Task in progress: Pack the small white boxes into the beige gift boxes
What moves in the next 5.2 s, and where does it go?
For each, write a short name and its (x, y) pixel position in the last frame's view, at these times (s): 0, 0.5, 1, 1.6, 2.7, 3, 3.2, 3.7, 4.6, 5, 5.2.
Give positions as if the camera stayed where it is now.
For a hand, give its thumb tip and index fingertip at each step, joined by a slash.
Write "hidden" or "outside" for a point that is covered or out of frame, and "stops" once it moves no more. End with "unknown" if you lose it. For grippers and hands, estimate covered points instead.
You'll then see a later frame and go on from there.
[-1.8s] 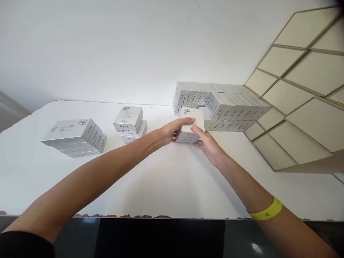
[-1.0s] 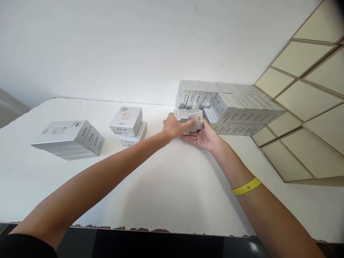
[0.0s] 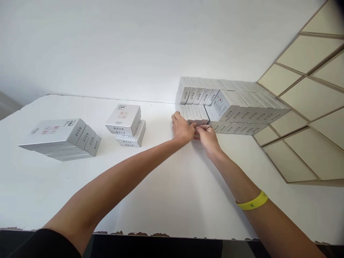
pair of small white boxes: (123, 119) (123, 119) (123, 119) (128, 119) (147, 150) (153, 170) (157, 172) (157, 174) (144, 172) (138, 173) (139, 171)
left hand: (194, 124)/(182, 113) (193, 124)/(182, 116) (192, 149)/(179, 136) (136, 129)/(116, 117) (146, 173)/(126, 153) (149, 191)/(132, 155) (149, 188)/(144, 154) (152, 194)/(154, 171) (119, 146)/(113, 145) (141, 142)/(122, 129) (137, 144)/(127, 132)
right hand: (196, 124)/(195, 125) (193, 127)/(195, 125) (190, 138)/(192, 137) (150, 144)/(156, 139) (133, 155)/(141, 143) (143, 192)/(151, 157) (149, 196)/(156, 158) (150, 199)/(157, 166) (142, 167)/(151, 166) (144, 168)/(155, 179) (145, 172)/(158, 171)

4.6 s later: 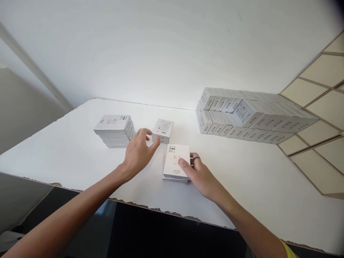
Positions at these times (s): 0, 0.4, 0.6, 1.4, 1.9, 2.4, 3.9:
pair of small white boxes: (177, 163) (172, 162) (172, 162) (172, 163) (172, 163) (172, 163) (160, 127)
pair of small white boxes: (163, 131) (164, 130) (165, 131) (147, 139) (160, 138) (165, 132) (156, 143)
left hand: (161, 137)/(153, 137) (172, 138)/(158, 127) (168, 140)/(161, 130) (164, 140)/(162, 133) (161, 149)/(153, 132) (166, 142)/(161, 122) (155, 121)/(159, 130)
right hand: (180, 155)/(182, 159) (182, 157)/(186, 170) (183, 159)/(187, 165) (192, 154)/(192, 163) (195, 159)/(196, 166) (196, 162)/(194, 170) (173, 124)/(160, 125)

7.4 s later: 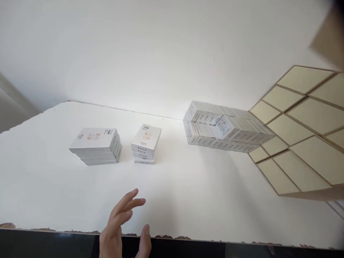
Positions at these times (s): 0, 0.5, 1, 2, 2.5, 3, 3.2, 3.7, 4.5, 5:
pair of small white boxes: (146, 140) (146, 140) (146, 140) (146, 140) (146, 140) (146, 140) (148, 140) (142, 151) (190, 193) (185, 191)
beige gift box: hidden (238, 202) (202, 192) (199, 196) (200, 197) (203, 188) (199, 179) (198, 182) stops
left hand: (143, 219)/(137, 209) (169, 252)/(171, 236) (174, 220)/(163, 191) (171, 229)/(164, 215) (168, 221)/(161, 228) (151, 155)/(131, 140) (156, 151)/(142, 139) (145, 165)/(129, 145) (184, 212)/(185, 188) (169, 218)/(170, 170)

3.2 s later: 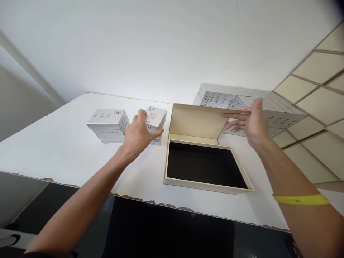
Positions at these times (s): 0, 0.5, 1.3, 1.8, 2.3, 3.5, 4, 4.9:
pair of small white boxes: (154, 120) (145, 124) (193, 166) (188, 166) (184, 168) (198, 181) stops
pair of small white boxes: (156, 138) (156, 138) (156, 138) (156, 138) (156, 138) (154, 126) (209, 174) (232, 176)
left hand: (161, 129)/(148, 118) (147, 134)/(133, 118) (185, 181)/(188, 163) (171, 186)/(173, 145) (171, 188)/(173, 141) (154, 139)/(144, 125) (198, 196)/(206, 163) (190, 203)/(200, 181)
right hand: (260, 94)/(232, 112) (247, 147)/(240, 142) (267, 187)/(290, 147) (196, 174)/(188, 156) (194, 163)/(200, 152) (208, 161)/(217, 139) (212, 194)/(203, 140) (233, 193)/(216, 149)

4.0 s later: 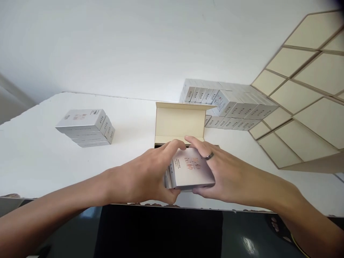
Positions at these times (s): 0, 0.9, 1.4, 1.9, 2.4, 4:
pair of small white boxes: (189, 169) (213, 166) (206, 170) (204, 174) (203, 175) hidden
beige gift box: (182, 149) (182, 149) (182, 149) (182, 149) (183, 157) (189, 174)
left hand: (179, 192)/(188, 158) (175, 200)/(185, 176) (172, 198)/(189, 169) (170, 206)/(194, 176) (163, 124)/(153, 116) (141, 231)/(142, 150)
right hand: (194, 189)/(184, 136) (215, 184)/(199, 144) (205, 204)/(190, 165) (206, 200)/(201, 184) (204, 198)/(196, 186) (254, 208)/(257, 179)

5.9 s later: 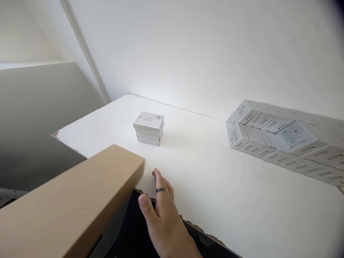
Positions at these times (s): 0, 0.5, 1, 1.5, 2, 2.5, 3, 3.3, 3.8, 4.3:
beige gift box: (154, 161) (115, 118) (135, 110) (152, 119) stops
stack of small white boxes: (149, 128) (149, 128) (149, 128) (150, 129) (149, 129) (151, 130) (175, 136) (177, 136) stops
right hand: (142, 196)/(157, 171) (180, 202)/(178, 186) (174, 208)/(173, 193) (172, 227)/(172, 207) (178, 234)/(177, 212) (176, 236)/(176, 215) stops

